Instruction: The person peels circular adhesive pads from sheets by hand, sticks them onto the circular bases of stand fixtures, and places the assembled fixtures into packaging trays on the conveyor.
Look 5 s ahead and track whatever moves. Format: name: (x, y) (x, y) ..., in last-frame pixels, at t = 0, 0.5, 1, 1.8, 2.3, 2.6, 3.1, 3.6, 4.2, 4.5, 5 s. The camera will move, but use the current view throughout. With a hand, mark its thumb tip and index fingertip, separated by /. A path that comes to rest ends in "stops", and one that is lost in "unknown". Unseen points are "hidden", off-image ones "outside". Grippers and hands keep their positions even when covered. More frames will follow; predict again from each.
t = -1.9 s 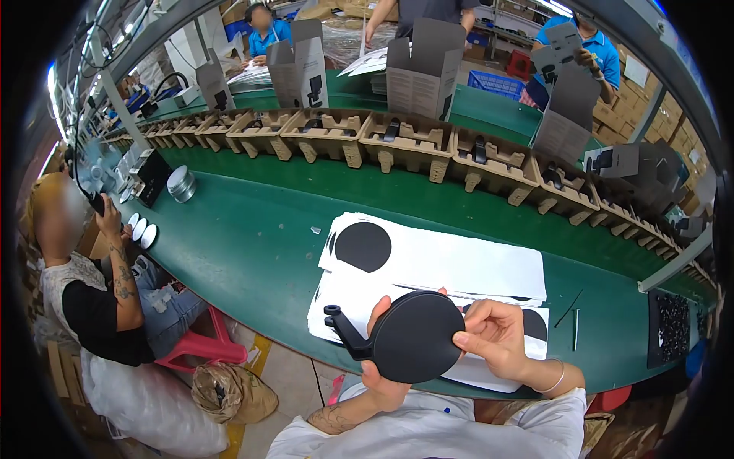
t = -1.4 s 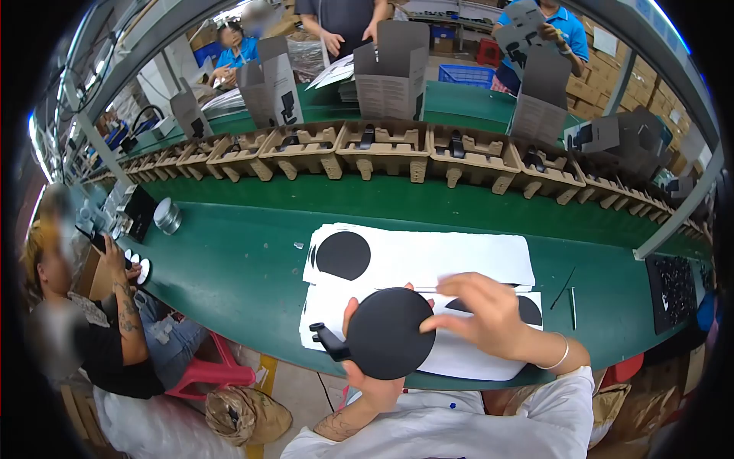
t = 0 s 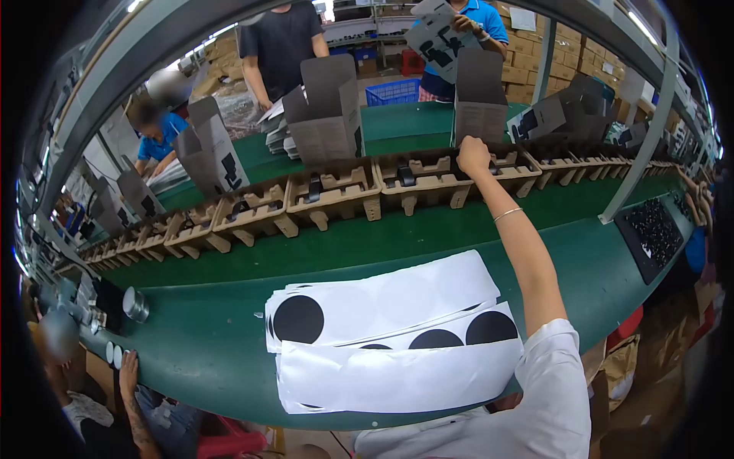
black stand with round base: hidden hidden hidden (201, 358) (201, 358) (201, 358) (201, 358) (194, 357) (223, 399) (285, 396) (282, 395)
black circular adhesive pad: (298, 320) (298, 320) (298, 320) (298, 320) (298, 320) (221, 331) (212, 349) (306, 379) (255, 403) (255, 410) (248, 403)
white backing sheet: (396, 376) (396, 376) (579, 328) hidden hidden hidden hidden hidden hidden hidden hidden
right hand: (459, 152)/(464, 150) (427, 310)/(393, 250) (598, 324)/(611, 310) (577, 373)/(582, 367) (276, 318)/(255, 305) (261, 313)/(251, 299) (268, 337)/(271, 328) (338, 370)/(342, 363) (302, 401)/(312, 398) (301, 407)/(309, 406) (294, 402)/(301, 401)

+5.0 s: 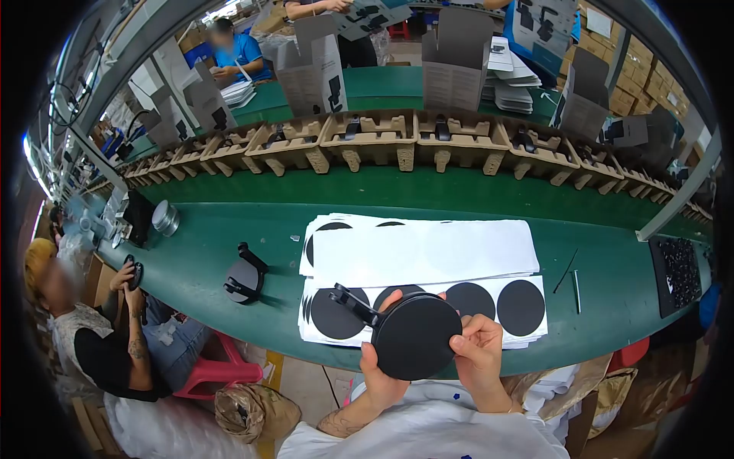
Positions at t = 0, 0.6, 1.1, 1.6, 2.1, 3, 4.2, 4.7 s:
black stand with round base: (408, 333) (393, 336) (367, 328) (358, 328) (449, 148) hidden hidden hidden
black stand with round base: (243, 279) (243, 279) (243, 279) (243, 279) (243, 279) (215, 266) (261, 292) (277, 303)
black circular adhesive pad: (419, 339) (404, 340) (371, 329) (365, 329) (463, 156) hidden hidden hidden
black circular adhesive pad: (521, 308) (521, 308) (521, 308) (521, 308) (521, 308) (521, 308) (521, 308) (397, 298)
left hand: (357, 339)/(396, 289) (384, 359)/(377, 294) (315, 337)/(343, 285) (360, 380)/(346, 279) (358, 331)/(300, 263) (227, 291)/(219, 261) (240, 318)/(246, 261) (261, 326)/(284, 300)
right hand: (453, 337)/(463, 335) (430, 335)/(440, 337) (404, 339)/(433, 332) (398, 359)/(384, 349) (484, 175)/(485, 154) (428, 164)/(455, 139) (566, 367)/(577, 362) (434, 311)/(423, 288)

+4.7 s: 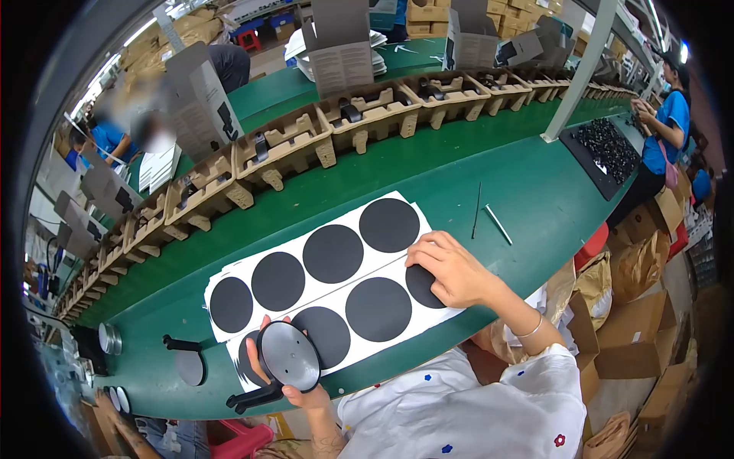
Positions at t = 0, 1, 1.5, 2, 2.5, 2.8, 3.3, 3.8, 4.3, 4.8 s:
black stand with round base: (287, 359) (254, 389) (235, 405) (246, 398) (232, 401) (200, 399) (217, 401) (207, 351) (307, 117) hidden
black stand with round base: (188, 363) (188, 363) (188, 363) (188, 363) (188, 363) (188, 363) (188, 363) (188, 363) (188, 363) (152, 376)
black circular adhesive pad: (430, 282) (304, 387) (243, 407) (195, 409) (187, 408) (171, 402) (181, 408) (158, 372) (298, 120) hidden
left hand: (283, 390)/(283, 351) (250, 404)/(259, 332) (244, 415)/(257, 340) (271, 413)/(250, 345) (273, 420)/(229, 367) (230, 408)/(219, 353) (295, 446)/(228, 356) (257, 404)/(248, 314) (170, 383)/(134, 359) (143, 382)/(128, 368)
right hand: (437, 279)/(417, 264) (402, 350)/(413, 340) (349, 372)/(353, 363) (335, 378)/(339, 370) (312, 380)/(320, 370) (288, 401)/(280, 383) (297, 402)/(281, 400) (290, 330)/(258, 328) (316, 108)/(311, 95) (292, 133)/(304, 127)

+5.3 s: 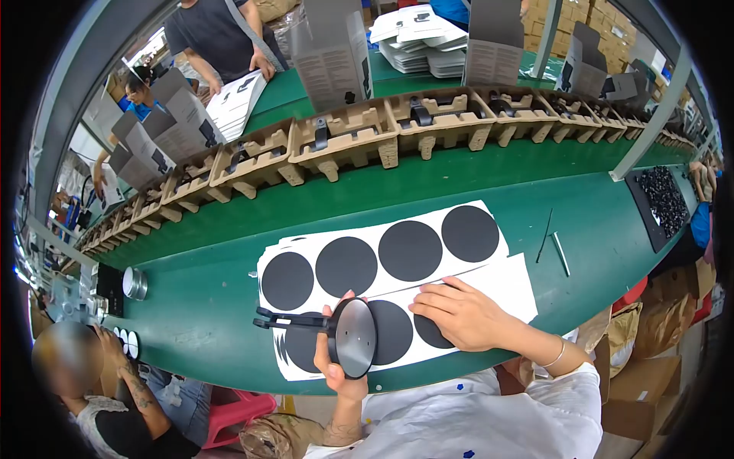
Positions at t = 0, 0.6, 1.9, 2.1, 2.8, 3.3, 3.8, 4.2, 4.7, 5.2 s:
black stand with round base: (349, 336) (340, 349) (331, 370) (324, 372) (286, 361) (315, 315) (382, 97) hidden hidden hidden
black stand with round base: hidden hidden hidden hidden (161, 338) (161, 338) (161, 338) (169, 328) (140, 363) (206, 321)
black circular adhesive pad: (439, 322) (394, 353) (302, 397) (293, 399) (245, 380) (275, 334) (371, 99) hidden hidden hidden
black circular adhesive pad: (470, 233) (470, 233) (470, 233) (470, 233) (470, 233) (470, 233) (470, 233) (470, 233) (411, 247) (417, 244)
left hand: (329, 363)/(322, 299) (297, 355)/(326, 303) (307, 398)/(309, 327) (301, 400)/(303, 333) (258, 393)/(265, 324) (300, 389)/(332, 303) (162, 342)/(133, 341) (191, 343)/(165, 321) (141, 368)/(137, 349) (194, 314)/(208, 289)
right hand: (444, 322)/(417, 307) (442, 353)/(458, 344) (381, 372)/(389, 369) (373, 373)/(379, 369) (329, 390)/(303, 377) (359, 329)/(350, 304) (392, 98)/(394, 76) (361, 121)/(380, 115) (369, 243)/(347, 238) (362, 240)/(354, 233)

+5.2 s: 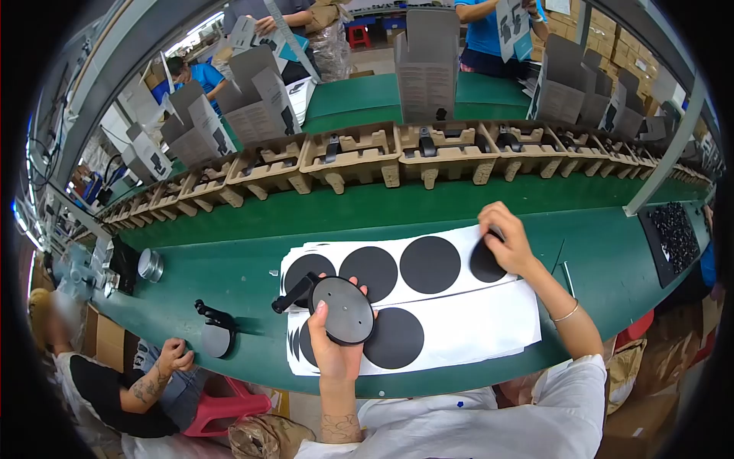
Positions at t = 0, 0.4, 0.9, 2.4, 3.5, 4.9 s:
black stand with round base: (339, 310) (331, 318) (360, 362) (320, 360) (338, 283) hidden
black stand with round base: (217, 334) (217, 334) (217, 334) (217, 334) (217, 334) (167, 354)
black circular adhesive pad: (489, 257) (566, 243) (366, 374) (292, 364) (247, 292) hidden
black circular adhesive pad: (430, 264) (430, 264) (430, 264) (430, 264) hidden (414, 269)
left hand: (317, 302)/(327, 276) (300, 319)/(320, 281) (307, 359)/(358, 318) (299, 378)/(310, 323) (284, 351)/(310, 304) (139, 357)/(144, 330)
right hand: (492, 239)/(488, 231) (577, 270)/(585, 270) (414, 372)/(420, 365) (358, 358)/(375, 359) (360, 297)/(362, 265) (328, 267)/(312, 257)

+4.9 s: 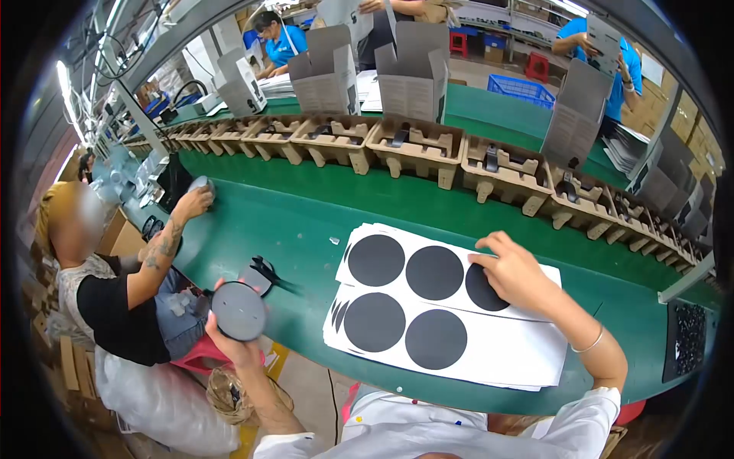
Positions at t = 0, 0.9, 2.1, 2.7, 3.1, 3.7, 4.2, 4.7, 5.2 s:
black stand with round base: (239, 311) (406, 291) (392, 342) (376, 340) (362, 342) (342, 332) (329, 309) (360, 297) (457, 133)
black circular adhesive pad: (490, 286) (515, 283) (402, 348) (379, 343) (364, 344) (343, 330) (329, 307) (366, 295) (458, 136)
left hand: (209, 313)/(222, 280) (390, 267)/(420, 269) (348, 334)/(400, 299) (332, 335)/(381, 297) (340, 353)/(365, 302) (296, 323)/(335, 286) (284, 317)/(307, 276) (381, 333)/(337, 273) (232, 260)/(203, 241)
right hand: (489, 272)/(477, 259) (528, 280)/(534, 272) (432, 361)/(442, 361) (412, 360)/(422, 360) (397, 355)/(405, 355) (356, 369)/(379, 319) (344, 361)/(350, 326) (394, 325)/(386, 310) (472, 126)/(477, 119)

